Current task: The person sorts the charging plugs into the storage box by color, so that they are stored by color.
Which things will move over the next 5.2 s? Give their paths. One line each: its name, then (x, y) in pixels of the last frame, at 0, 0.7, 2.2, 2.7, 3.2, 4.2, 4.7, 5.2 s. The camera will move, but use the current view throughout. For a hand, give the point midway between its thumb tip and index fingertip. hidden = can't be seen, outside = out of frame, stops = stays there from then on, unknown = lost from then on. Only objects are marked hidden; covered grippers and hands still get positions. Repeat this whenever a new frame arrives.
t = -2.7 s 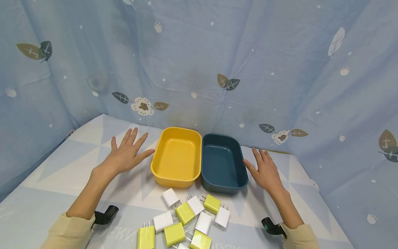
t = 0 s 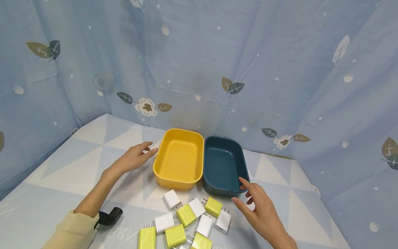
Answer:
white charging plug: (223, 220) (223, 220) (224, 220) (224, 220) (223, 219) (225, 218) (227, 216) (225, 210)
left hand: (152, 147) (156, 153) stops
right hand: (234, 189) (224, 206) (217, 221) (217, 222) (217, 222) (221, 219) (223, 217) (223, 212)

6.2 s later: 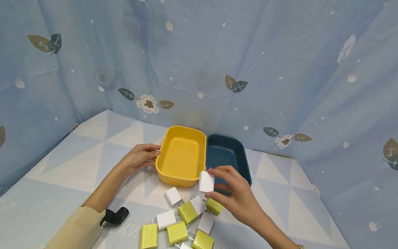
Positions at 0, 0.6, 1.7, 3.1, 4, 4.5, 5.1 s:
white charging plug: (206, 182) (194, 166) (178, 162) (167, 168) stops
right hand: (204, 184) (192, 168) (175, 164) (165, 168) (181, 166) (193, 186) (197, 205)

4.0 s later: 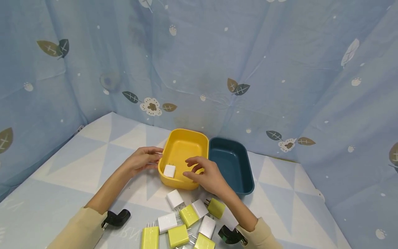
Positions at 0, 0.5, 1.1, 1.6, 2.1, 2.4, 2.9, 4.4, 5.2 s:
white charging plug: (200, 208) (200, 208) (200, 208) (200, 209) (201, 209) (201, 209) (201, 205) (200, 193) (198, 180)
right hand: (183, 168) (194, 189) (198, 208) (196, 210) (195, 212) (193, 212) (193, 207) (197, 195) (194, 180)

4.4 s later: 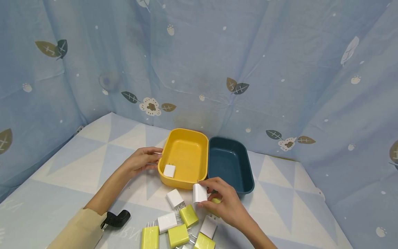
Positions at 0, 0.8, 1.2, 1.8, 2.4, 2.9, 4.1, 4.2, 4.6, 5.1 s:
white charging plug: (200, 193) (197, 180) (193, 172) (185, 165) (181, 170) stops
right hand: (196, 194) (193, 180) (189, 173) (181, 167) (177, 172) (177, 172) (190, 171) (193, 174) (205, 195) (207, 223)

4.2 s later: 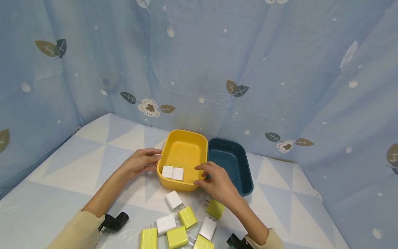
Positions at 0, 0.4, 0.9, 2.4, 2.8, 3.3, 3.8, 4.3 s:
white charging plug: (208, 228) (208, 228) (208, 228) (210, 227) (210, 226) (211, 226) (211, 224) (212, 220)
right hand: (192, 177) (203, 197) (205, 226) (203, 232) (205, 229) (206, 229) (207, 226) (207, 221)

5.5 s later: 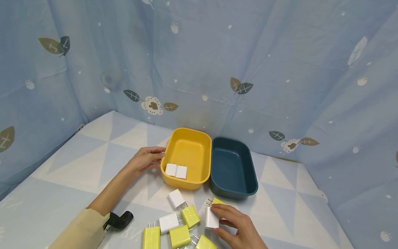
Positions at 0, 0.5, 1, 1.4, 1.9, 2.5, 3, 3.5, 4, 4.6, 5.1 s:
white charging plug: (211, 217) (208, 215) (204, 196) (202, 177) (196, 167) (192, 167) (191, 171) (194, 176) stops
right hand: (207, 219) (205, 217) (202, 198) (200, 180) (194, 169) (189, 169) (188, 174) (186, 168) (180, 175) (172, 199) (171, 203)

